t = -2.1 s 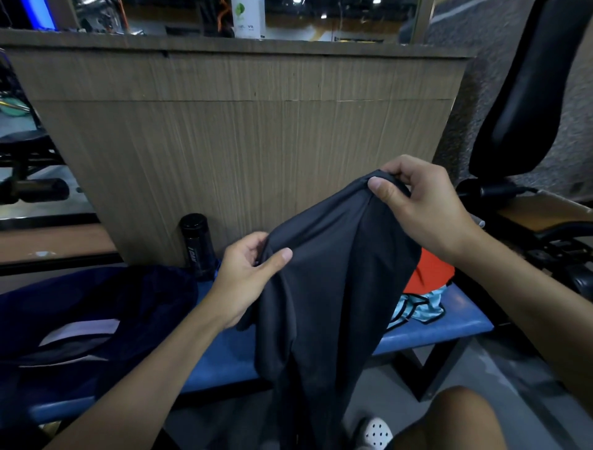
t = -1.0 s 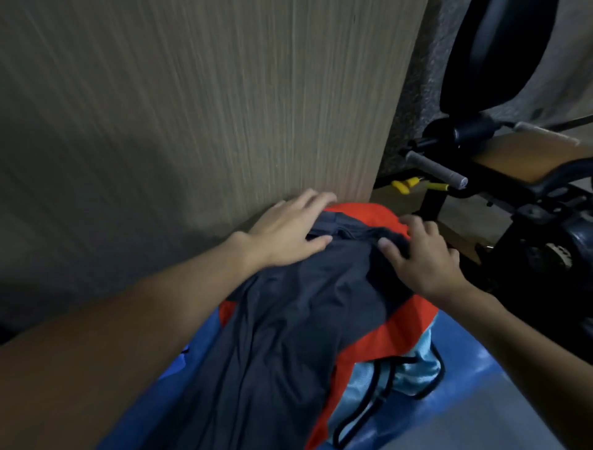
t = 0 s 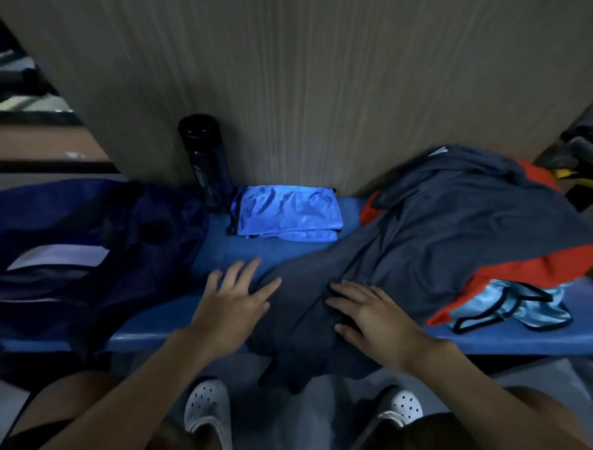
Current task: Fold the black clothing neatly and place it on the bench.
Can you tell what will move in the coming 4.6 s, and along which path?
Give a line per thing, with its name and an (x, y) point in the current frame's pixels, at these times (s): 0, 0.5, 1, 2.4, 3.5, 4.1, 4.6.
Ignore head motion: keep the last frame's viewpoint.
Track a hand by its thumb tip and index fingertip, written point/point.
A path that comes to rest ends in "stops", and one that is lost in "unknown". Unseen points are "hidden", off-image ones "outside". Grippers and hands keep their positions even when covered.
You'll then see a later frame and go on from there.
black shirt with white stripes: (408, 260) (381, 261) (384, 261) (382, 258) (387, 264) (367, 288) (358, 286)
left hand: (262, 301)/(269, 281) (281, 315)/(277, 309) (275, 319)/(269, 320) (239, 269)/(245, 263) (263, 310)/(270, 274) (296, 262)/(289, 262) (319, 285)/(323, 264)
right hand: (335, 324)/(323, 295) (302, 298)/(301, 306) (315, 314)/(308, 312) (309, 259)/(306, 237) (336, 313)/(343, 289) (366, 255)/(367, 256) (359, 258)/(369, 249)

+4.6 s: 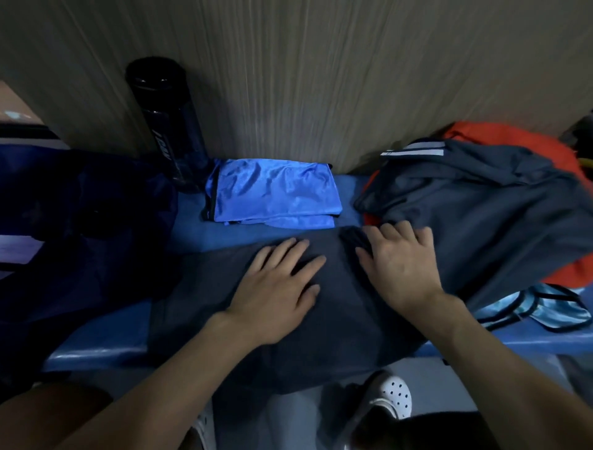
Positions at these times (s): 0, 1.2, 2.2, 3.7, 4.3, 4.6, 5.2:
black shirt with white stripes: (361, 283) (419, 254) (456, 256) (432, 250) (425, 252) (435, 246) (433, 252)
left hand: (316, 283)/(320, 256) (500, 126)/(495, 127) (559, 154)/(561, 154) (457, 128)/(460, 108) (429, 140)/(432, 121) (447, 149)/(445, 113) (446, 154)/(453, 117)
right hand: (362, 249)/(373, 238) (570, 200)/outside outside (545, 164)/(546, 151) (500, 137)/(499, 131) (517, 131)/(512, 121) (503, 149)/(498, 141)

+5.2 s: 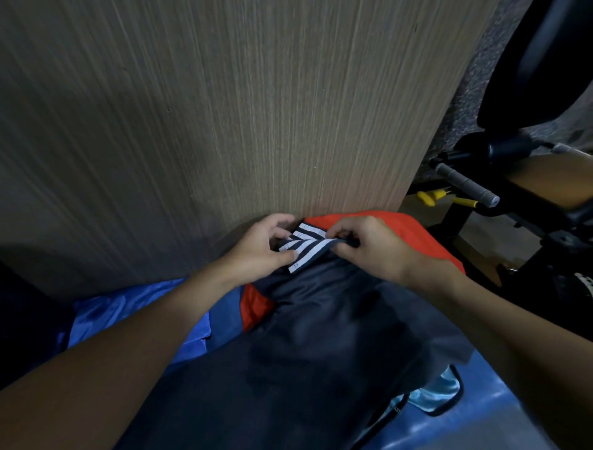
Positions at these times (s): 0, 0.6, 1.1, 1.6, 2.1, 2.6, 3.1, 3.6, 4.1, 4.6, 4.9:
black shirt with white stripes: (296, 362) (294, 363) (296, 359) (296, 359) (292, 361) (272, 382) (269, 395) (257, 399) (273, 410) (291, 407) (294, 396)
left hand: (294, 255)/(294, 219) (281, 237)/(293, 221) (287, 236)/(296, 214) (295, 231)/(276, 194) (274, 220)/(281, 204) (264, 271)/(280, 256) (260, 283)/(284, 273) (284, 312)/(289, 266) (308, 314)/(314, 306) (382, 320)/(397, 280) (379, 313)/(388, 273)
right hand: (332, 247)/(325, 240) (308, 238)/(311, 239) (307, 210)/(324, 228) (304, 208)/(307, 212) (290, 201)/(297, 215) (297, 302)/(282, 271) (303, 317)/(293, 302) (308, 274)/(297, 268) (391, 283)/(373, 294) (438, 320)/(449, 306) (441, 330)/(454, 333)

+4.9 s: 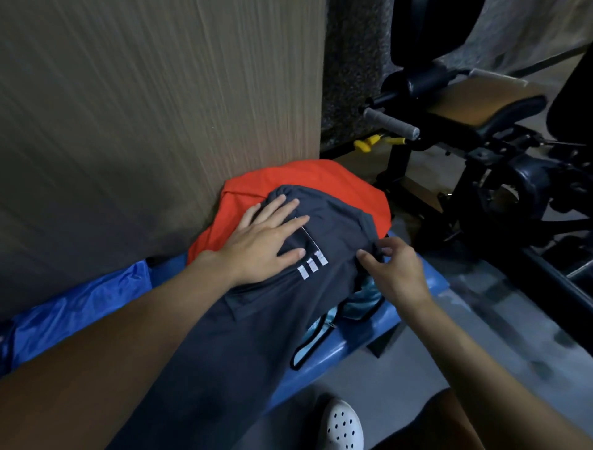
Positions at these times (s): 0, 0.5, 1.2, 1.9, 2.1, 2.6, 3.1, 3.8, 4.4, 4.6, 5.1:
black shirt with white stripes: (241, 339) (246, 333) (249, 324) (192, 377) (169, 393) (178, 400) (195, 390) (166, 395) (138, 444) (129, 447) outside
left hand: (303, 249)/(308, 213) (303, 243)/(308, 208) (328, 206)/(330, 200) (236, 239)/(252, 232) (205, 275)/(226, 266) (230, 287)/(240, 244) (242, 273)/(245, 239) outside outside outside outside
right hand: (359, 251)/(372, 251) (397, 245)/(386, 238) (373, 251)/(376, 254) (313, 299)/(315, 293) (262, 369)/(267, 338) (282, 335)/(276, 296) (302, 330)/(312, 318) outside outside outside outside

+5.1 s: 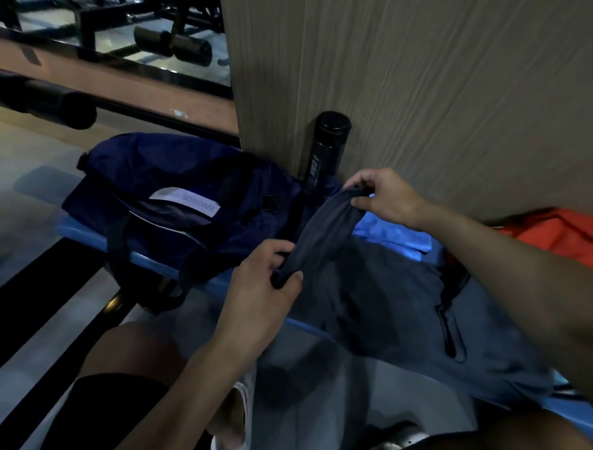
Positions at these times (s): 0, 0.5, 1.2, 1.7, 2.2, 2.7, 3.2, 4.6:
black shirt with white stripes: (408, 306) (436, 321) (418, 319) (423, 317) (429, 319) (430, 319) (415, 319) (399, 303)
left hand: (304, 271)/(301, 251) (443, 323)/(445, 305) (488, 291)/(504, 262) (504, 275)/(512, 261) (490, 275)/(491, 258) (470, 273)/(481, 259) (497, 288)/(523, 288) (384, 290)/(372, 272)
right hand: (355, 203)/(345, 193) (441, 262)/(413, 256) (523, 336)/(531, 328) (518, 364)/(528, 375) (484, 386)/(496, 363) (495, 393)/(488, 381) (523, 380)/(539, 386) (416, 326)/(413, 333)

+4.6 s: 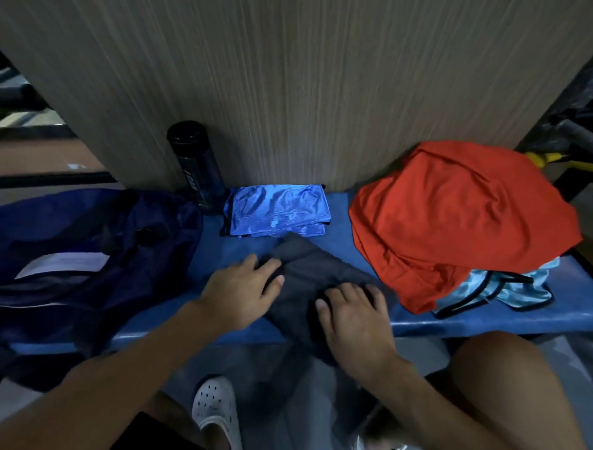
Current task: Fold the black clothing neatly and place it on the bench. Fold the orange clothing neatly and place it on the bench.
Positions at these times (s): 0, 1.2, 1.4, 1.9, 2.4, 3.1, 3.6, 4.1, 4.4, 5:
black shirt with white stripes: (310, 283) (287, 300) (288, 296) (294, 296) (293, 297) (294, 293) (282, 194) (282, 202) (288, 201) (281, 205)
left hand: (282, 279)/(277, 263) (259, 255)/(255, 261) (249, 242)/(243, 251) (281, 278)/(286, 254) (265, 287)/(258, 257) (263, 291)/(251, 243) (245, 198)/(248, 161) (276, 207)/(271, 191) (277, 202)/(272, 186) (416, 221)/(410, 200)
right hand: (323, 300)/(328, 306) (315, 276)/(322, 251) (320, 276)/(330, 251) (310, 286)/(317, 258) (325, 280)/(336, 249) (332, 276)/(345, 240) (308, 188)/(323, 158) (291, 205)/(296, 188) (301, 206)/(306, 191) (462, 228)/(477, 209)

